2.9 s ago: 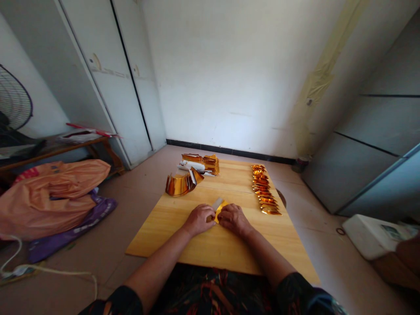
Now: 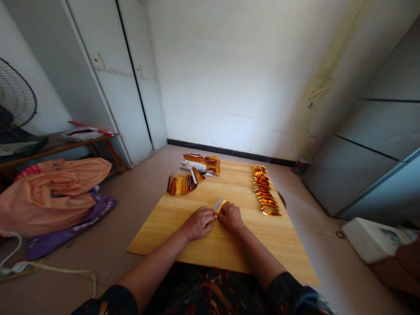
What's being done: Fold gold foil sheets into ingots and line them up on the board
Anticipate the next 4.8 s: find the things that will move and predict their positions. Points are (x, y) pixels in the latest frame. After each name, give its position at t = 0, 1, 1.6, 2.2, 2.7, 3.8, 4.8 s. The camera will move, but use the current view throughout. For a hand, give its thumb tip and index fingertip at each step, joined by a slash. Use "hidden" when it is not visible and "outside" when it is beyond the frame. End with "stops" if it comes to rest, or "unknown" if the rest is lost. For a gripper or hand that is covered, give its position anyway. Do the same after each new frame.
left hand: (209, 225)/(217, 222) (214, 218)/(214, 221) (209, 211)/(211, 214) (208, 212)/(211, 216) (211, 216)/(213, 216) (214, 217)/(216, 217) (214, 218)/(217, 218)
right hand: (221, 213)/(221, 216) (224, 214)/(220, 213) (219, 221)/(217, 223) (219, 221)/(218, 224) (220, 220)/(220, 221) (225, 214)/(224, 217) (224, 218)/(223, 219)

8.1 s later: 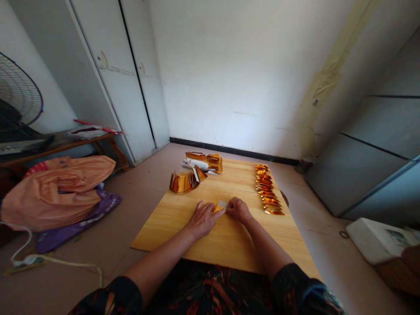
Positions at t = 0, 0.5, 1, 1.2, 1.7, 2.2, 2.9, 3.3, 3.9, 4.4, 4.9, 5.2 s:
left hand: (215, 216)/(222, 211) (218, 217)/(222, 214) (218, 217)/(222, 215) (218, 213)/(218, 214) (211, 214)/(213, 214) (212, 215)/(215, 214) stops
right hand: (227, 209)/(229, 210) (232, 210)/(228, 209) (231, 209)/(227, 208) (227, 211)/(224, 213) (220, 225)/(218, 219) (218, 220)/(216, 219) (217, 216)/(215, 219) (215, 213)/(217, 216) (216, 214)/(219, 214) (218, 214)/(219, 212) (221, 215)/(223, 213) (224, 214)/(224, 213)

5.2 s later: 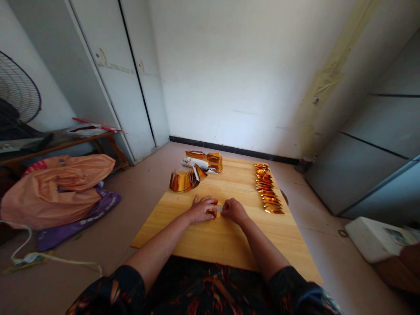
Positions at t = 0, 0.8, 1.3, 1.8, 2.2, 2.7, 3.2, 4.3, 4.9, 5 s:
left hand: (213, 217)/(216, 216) (212, 216)/(215, 216) (209, 217)/(217, 217) (219, 219)/(224, 212) (215, 211)/(221, 211) (210, 214)/(212, 214) (210, 217)/(213, 209) (210, 211)/(216, 211) (211, 206)/(214, 207) (211, 206)/(214, 207)
right hand: (224, 213)/(224, 212) (216, 219)/(214, 223) (223, 216)/(219, 219) (227, 216)/(224, 218) (226, 215)/(226, 219) (220, 219)/(221, 218) (218, 216)/(222, 217) (225, 212)/(225, 216) (230, 208)/(228, 210) (229, 208)/(228, 210)

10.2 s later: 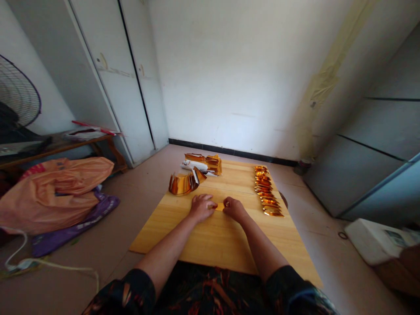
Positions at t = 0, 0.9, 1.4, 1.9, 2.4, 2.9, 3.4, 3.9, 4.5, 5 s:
gold foil sheet: (220, 207) (218, 204) (219, 205) (219, 206) (221, 206) (222, 206) (221, 205) (221, 206) (221, 206) (238, 217)
right hand: (227, 210)/(224, 205) (226, 208)/(224, 209) (225, 206)/(225, 208) (225, 206)/(225, 207) (227, 207)/(226, 208) (226, 206)/(227, 209) (227, 206)/(227, 209) (228, 208)/(227, 209) (227, 208)/(226, 209) (249, 216)/(247, 220)

